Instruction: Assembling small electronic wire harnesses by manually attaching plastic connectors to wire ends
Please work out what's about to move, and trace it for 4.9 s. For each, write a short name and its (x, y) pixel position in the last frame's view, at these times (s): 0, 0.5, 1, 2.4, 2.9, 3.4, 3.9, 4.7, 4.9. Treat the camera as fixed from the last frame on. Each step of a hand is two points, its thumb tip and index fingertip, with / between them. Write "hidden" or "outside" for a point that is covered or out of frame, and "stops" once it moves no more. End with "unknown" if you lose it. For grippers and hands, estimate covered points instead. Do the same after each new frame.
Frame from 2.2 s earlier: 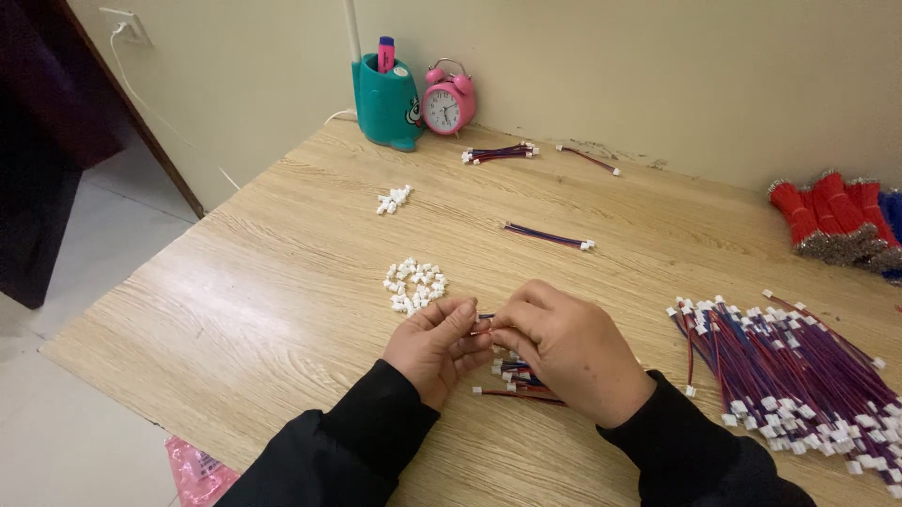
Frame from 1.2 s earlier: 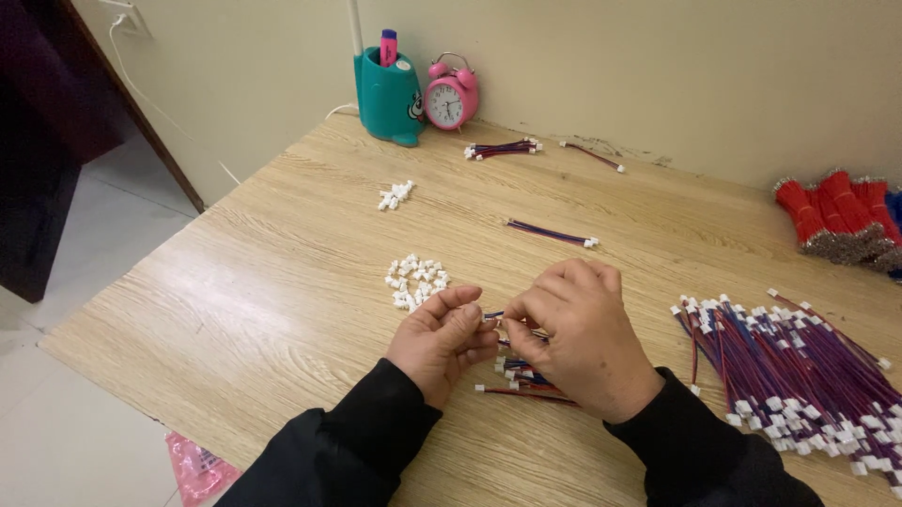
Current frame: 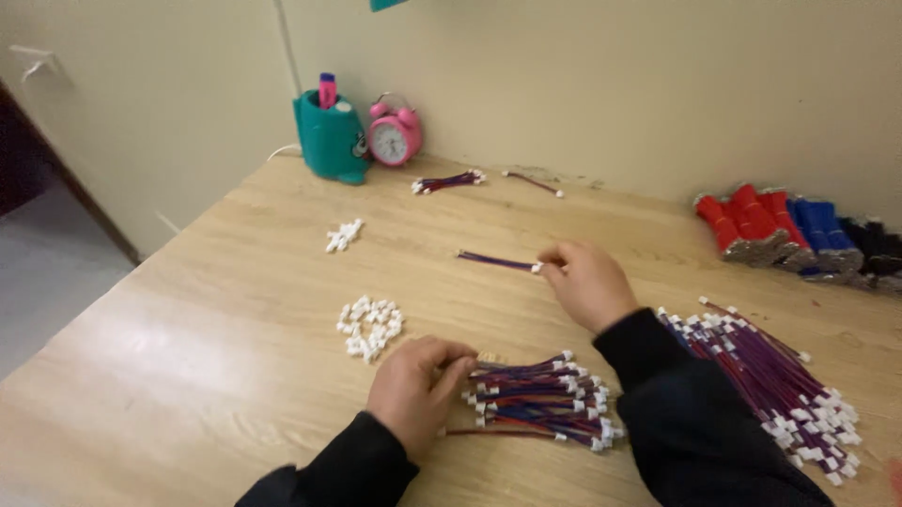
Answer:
red and blue wire harness: (502, 261) (507, 261) (521, 349) (490, 366) (485, 364) (476, 367) stops
left hand: (470, 360)/(474, 362) (463, 357)/(468, 356) (513, 359)/(508, 319) (477, 358)/(480, 357) (467, 354)/(466, 352) (460, 356)/(460, 361) (370, 336)/(374, 331) (406, 345)/(397, 343) (406, 336)/(404, 343)
right hand: (543, 265)/(541, 262) (533, 271)/(540, 283) (541, 347)/(545, 358) (493, 360)/(496, 367) (496, 357)/(497, 365) (488, 361)/(486, 368) (492, 352)/(496, 368) (486, 358)/(491, 373) (486, 358)/(493, 375)

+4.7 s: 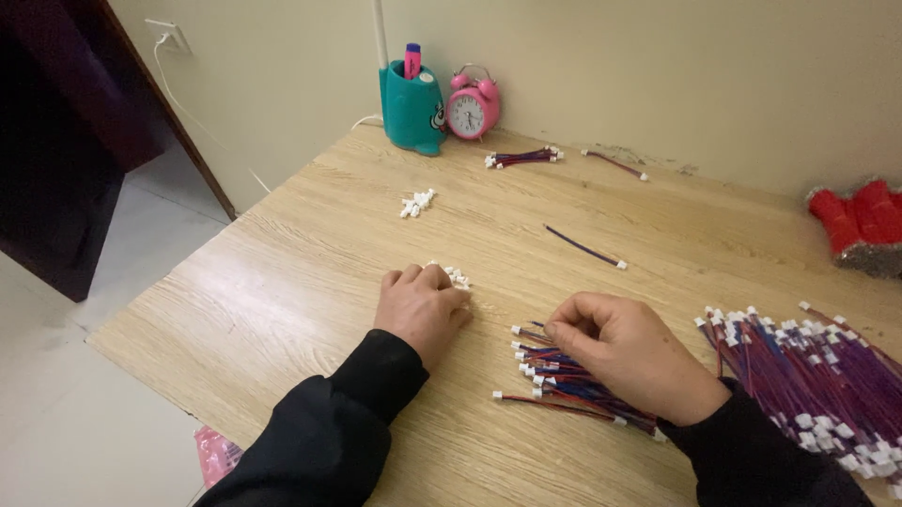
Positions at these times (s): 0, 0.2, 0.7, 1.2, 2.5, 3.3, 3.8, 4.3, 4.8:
left hand: (469, 311)/(460, 308) (470, 301)/(467, 308) (520, 309)/(528, 299) (520, 311)/(530, 309) (523, 317)/(527, 315) (515, 310)/(513, 302) (517, 314)/(515, 301) stops

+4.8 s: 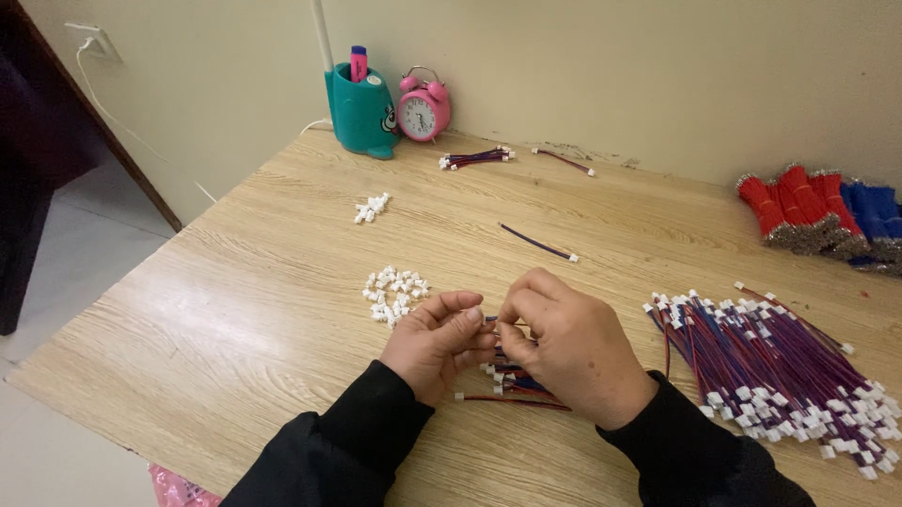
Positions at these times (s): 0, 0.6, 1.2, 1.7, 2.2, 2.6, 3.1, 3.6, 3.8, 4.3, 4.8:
red and blue wire harness: (495, 323) (547, 340) (543, 334) hidden hidden hidden hidden hidden hidden hidden hidden
red and blue wire harness: (538, 244) (539, 243) (530, 233) (533, 324) (529, 300) (511, 334) (511, 325) (505, 326) (502, 338) stops
small white plastic connector: (483, 320) (505, 337) hidden hidden hidden hidden hidden hidden hidden hidden hidden
left hand: (477, 316)/(474, 302) (504, 334)/(502, 333) (482, 303)/(483, 278) (532, 322)/(537, 323) (469, 310)/(472, 325) (502, 328)/(503, 335) (492, 324)/(494, 328) (485, 321)/(483, 335) (486, 327)/(482, 336) (382, 321)/(388, 318) (429, 311)/(423, 305)
right hand: (505, 323)/(510, 327) (568, 253)/(578, 246) (562, 257)/(561, 269) (546, 329)/(538, 308) (587, 297)/(577, 281) (514, 334)/(520, 341) (522, 331)/(527, 344) (512, 324)/(511, 324) (511, 339)/(514, 350) (512, 339)/(518, 355) (511, 339)/(519, 357)

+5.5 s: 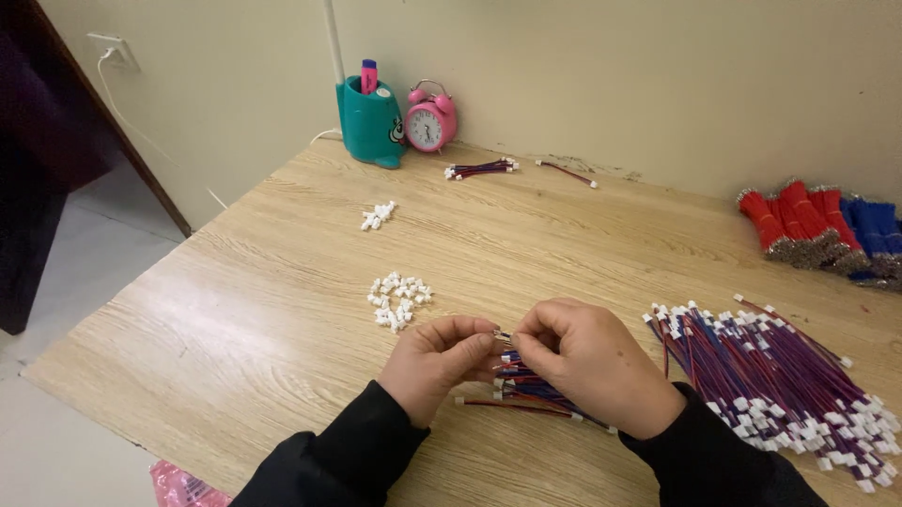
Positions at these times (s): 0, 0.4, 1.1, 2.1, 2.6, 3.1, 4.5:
right hand: (515, 338)/(527, 355) (518, 341)/(525, 355) (512, 340)/(518, 356) (508, 344)/(516, 360) (510, 348)/(519, 364) (501, 350)/(496, 357) (505, 341)/(516, 350)

